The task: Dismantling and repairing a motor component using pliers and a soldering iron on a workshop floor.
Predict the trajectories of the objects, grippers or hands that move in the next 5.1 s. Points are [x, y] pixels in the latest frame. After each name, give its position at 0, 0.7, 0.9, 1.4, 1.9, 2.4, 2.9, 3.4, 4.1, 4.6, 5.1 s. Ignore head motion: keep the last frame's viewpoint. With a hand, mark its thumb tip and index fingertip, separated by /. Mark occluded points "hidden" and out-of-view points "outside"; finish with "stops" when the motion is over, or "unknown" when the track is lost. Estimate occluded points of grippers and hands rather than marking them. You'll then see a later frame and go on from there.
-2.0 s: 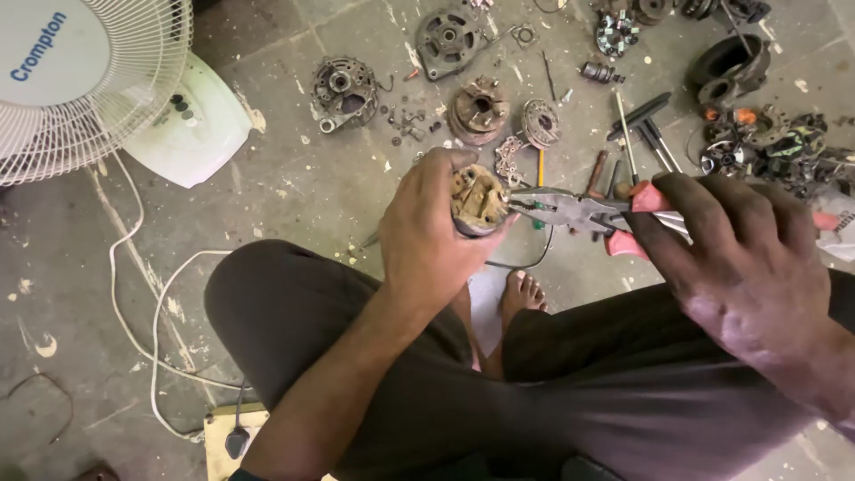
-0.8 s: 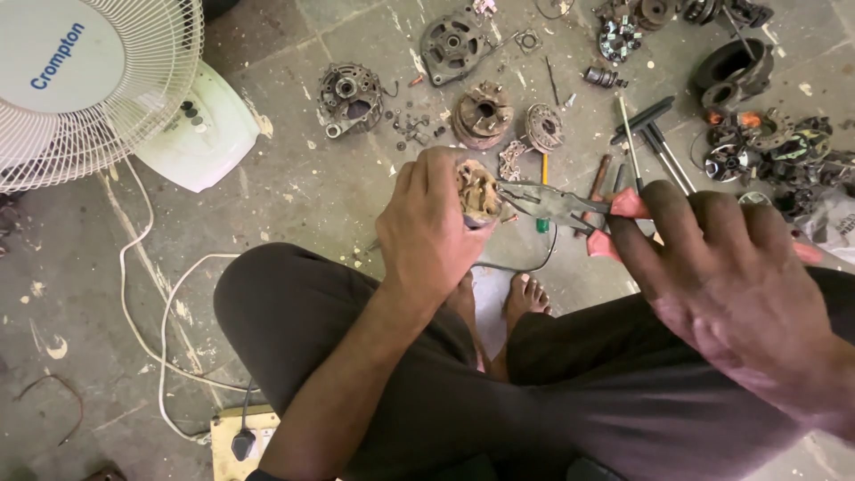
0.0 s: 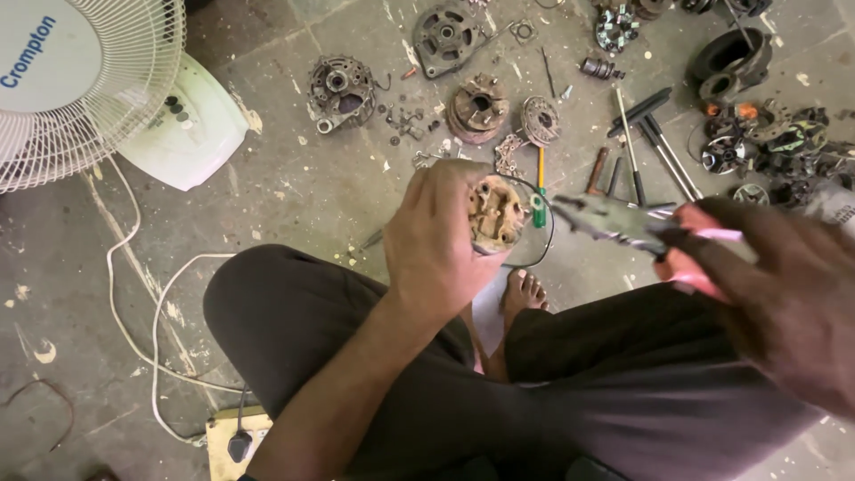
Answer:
cylindrical starter solenoid body: [494, 214] [497, 214] [498, 215] [501, 220] [503, 227] [509, 231] [519, 230] [520, 233] [522, 237] [528, 253] [522, 261]
red-handled pliers: [652, 235] [623, 219] [622, 218] [634, 214] [636, 223] [663, 268] [646, 270] [659, 270] [655, 270] [639, 270] [622, 286]
left hand: [516, 215]/[479, 174] [515, 229]/[485, 174] [518, 229]/[486, 176] [530, 243]/[490, 179] [524, 246]/[495, 184] [504, 230]/[505, 185] [517, 254]/[517, 189] [521, 247]/[516, 191] [515, 248]/[520, 197] [517, 230]/[524, 212] [516, 253]/[527, 225]
right hand: [681, 277]/[667, 240] [665, 235]/[662, 195] [657, 224]/[667, 195] [676, 209]/[701, 194] [672, 226]/[733, 216] [702, 329]/[685, 260] [685, 329]/[659, 286] [700, 328]/[678, 293] [690, 325]/[664, 286] [680, 318]/[656, 273] [655, 328]/[648, 289]

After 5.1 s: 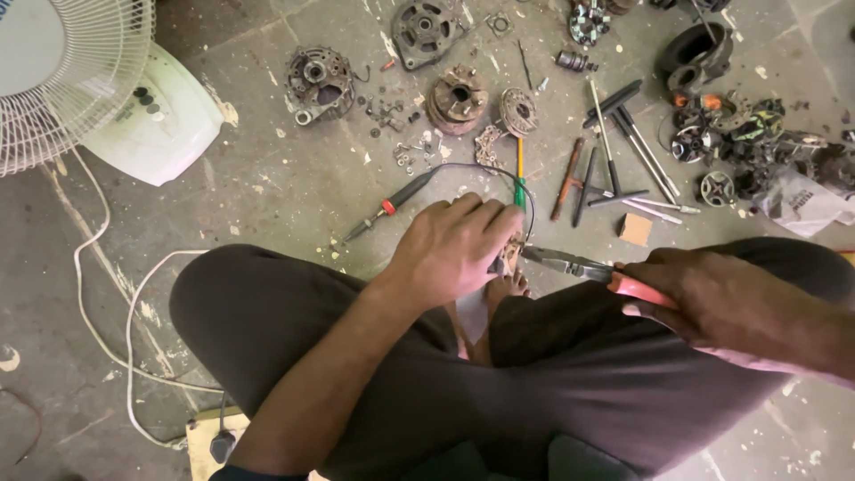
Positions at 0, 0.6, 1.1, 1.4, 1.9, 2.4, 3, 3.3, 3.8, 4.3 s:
cylindrical starter solenoid body: [508, 253] [493, 231] [498, 233] [498, 237] [499, 241] [502, 234] [505, 237] [498, 234] [485, 226] [484, 222]
red-handled pliers: [604, 275] [632, 236] [619, 241] [614, 241] [613, 238] [626, 244] [627, 241] [621, 235] [609, 224] [611, 224]
left hand: [502, 245]/[512, 216] [516, 257]/[494, 197] [519, 263]/[504, 197] [520, 271]/[505, 203] [522, 283]/[510, 218] [531, 275]/[506, 212] [519, 246]/[514, 194] [516, 229]/[499, 186] [491, 205]/[481, 179] [482, 198]/[474, 175]
right hand: [637, 315]/[629, 278] [656, 273]/[680, 225] [643, 268]/[668, 217] [644, 257]/[676, 215] [672, 214]/[682, 200] [643, 273]/[673, 215] [662, 274]/[706, 236] [637, 266]/[694, 228] [643, 255]/[699, 222] [657, 269]/[661, 221]

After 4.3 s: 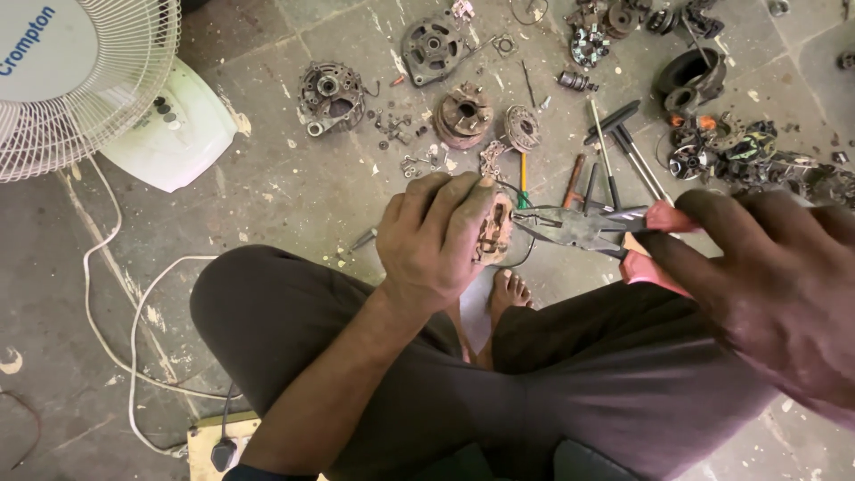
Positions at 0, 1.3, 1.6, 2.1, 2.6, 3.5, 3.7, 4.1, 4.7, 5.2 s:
cylindrical starter solenoid body: [493, 228] [487, 223] [488, 223] [492, 226] [495, 227] [490, 226] [486, 224] [468, 220] [465, 211] [459, 211]
red-handled pliers: [613, 234] [617, 238] [613, 247] [610, 245] [604, 247] [603, 233] [593, 230] [638, 209] [540, 278] [623, 267]
left hand: [491, 206]/[484, 183] [486, 212]/[475, 176] [493, 210]/[482, 175] [487, 207]/[487, 181] [492, 214]/[492, 186] [508, 241]/[487, 190] [510, 246]/[484, 196] [503, 238]/[472, 186] [495, 227]/[460, 177] [484, 227]/[451, 178]
right hand: [658, 277]/[661, 231] [659, 292]/[649, 238] [642, 307]/[625, 259] [639, 299]/[619, 249] [653, 288]/[634, 250] [654, 238]/[660, 204] [656, 223]/[677, 206] [666, 263]/[646, 221] [543, 322]/[524, 294] [601, 317]/[598, 281]

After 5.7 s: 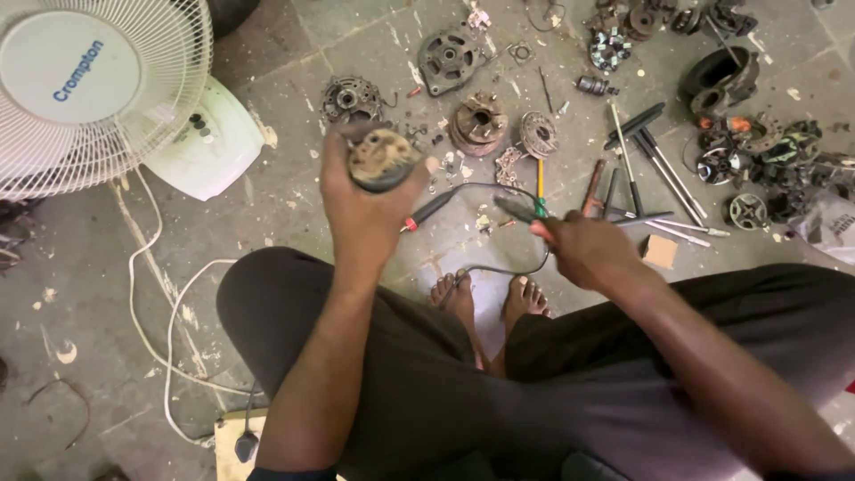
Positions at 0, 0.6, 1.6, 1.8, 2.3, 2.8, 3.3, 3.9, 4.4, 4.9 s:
cylindrical starter solenoid body: [381, 159] [346, 149] [460, 170] [465, 171] [524, 195] [514, 226] [495, 238] [487, 217] [462, 217] [456, 220]
red-handled pliers: [538, 224] [422, 212] [614, 170] [614, 178] [586, 200] [622, 178] stops
thin round gasket: hidden hidden hidden hidden [525, 195] [516, 226] [534, 235] [528, 252] [519, 232] [482, 229]
copper contact plate with pin: hidden hidden hidden hidden [521, 196] [512, 227] [498, 238] [487, 214] [462, 214] [457, 218]
left hand: [429, 162]/[381, 134] [390, 143]/[348, 122] [513, 188]/[469, 145] [515, 188]/[481, 152] [564, 210]/[531, 159] [550, 235]/[513, 181] [528, 244]/[496, 189] [531, 234]/[496, 200] [505, 225]/[472, 201] [494, 225]/[463, 201]
right hand: [540, 231]/[550, 230] [430, 223]/[435, 221] [602, 178]/[598, 189] [613, 180]/[601, 193] [582, 207]/[593, 201] [557, 287]/[571, 175] [537, 273]/[543, 197] [524, 257]/[535, 229] [518, 248]/[520, 214] [485, 252]/[479, 240]

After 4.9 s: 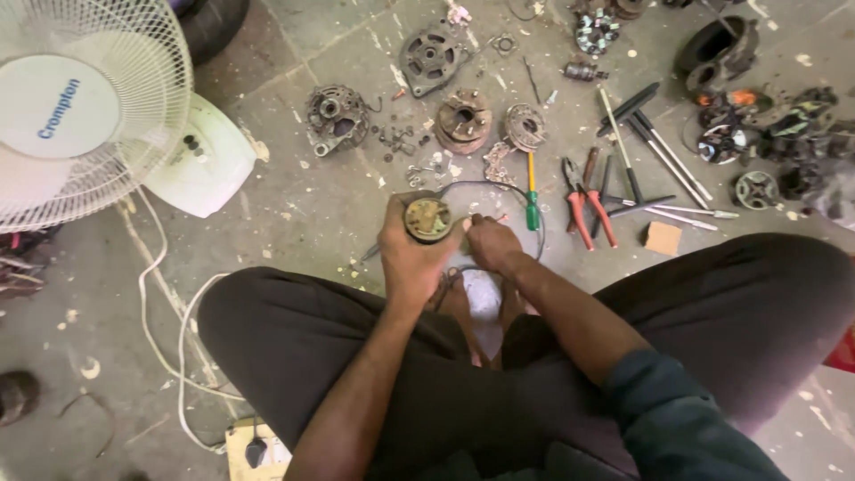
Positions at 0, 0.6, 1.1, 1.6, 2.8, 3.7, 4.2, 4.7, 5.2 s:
cylindrical starter solenoid body: [427, 220] [465, 231] [468, 236] [465, 236] [458, 236] [462, 251] [461, 229] [468, 231] [463, 241]
copper contact plate with pin: [427, 218] [465, 231] [487, 232] [531, 198] [534, 213] [553, 168] [527, 194] [535, 221] [533, 207]
left hand: [465, 223]/[433, 201] [489, 243]/[465, 206] [493, 246]/[471, 207] [491, 245]/[468, 207] [488, 242]/[456, 206] [502, 255]/[468, 214] [498, 245]/[469, 198] [502, 248]/[477, 201] [502, 255]/[472, 208]
right hand: [480, 246]/[474, 236] [498, 238]/[485, 220] [505, 233]/[494, 218] [547, 192]/[540, 187] [551, 222]/[532, 200] [576, 170]/[569, 160] [533, 196]/[531, 177] [493, 233]/[488, 216] [540, 217]/[523, 211]

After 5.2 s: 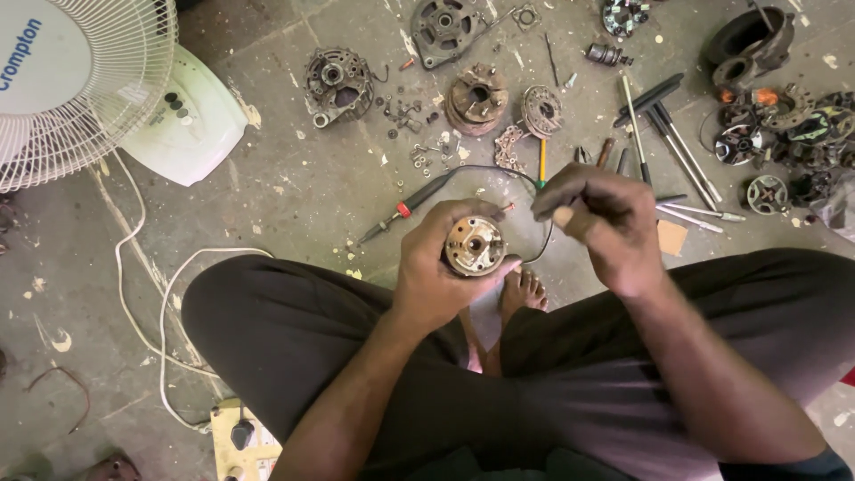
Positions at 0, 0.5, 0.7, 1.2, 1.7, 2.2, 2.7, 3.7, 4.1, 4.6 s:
cylindrical starter solenoid body: [474, 247] [525, 306] [519, 289] [505, 251] [492, 217] [439, 198] [433, 199] [458, 188] [416, 179] [439, 195]
copper contact plate with pin: [554, 214] hidden hidden hidden hidden [528, 216] [521, 200] [478, 241] [508, 196] [522, 200]
left hand: [516, 264]/[487, 211] [581, 334]/[549, 259] [642, 386]/[609, 296] outside/[669, 447] [547, 236]/[521, 182] [397, 174]/[442, 176] [393, 175]/[444, 179] [472, 193]/[452, 166] [452, 183]/[396, 157] [427, 177]/[428, 163]
right hand: [563, 226]/[543, 218] [554, 177]/[547, 179] [558, 174]/[552, 176] [563, 174]/[554, 175] [555, 174]/[548, 177] [499, 221]/[494, 210] [519, 206]/[501, 180] [486, 254]/[461, 204] [506, 189]/[497, 183] [545, 152]/[519, 174]

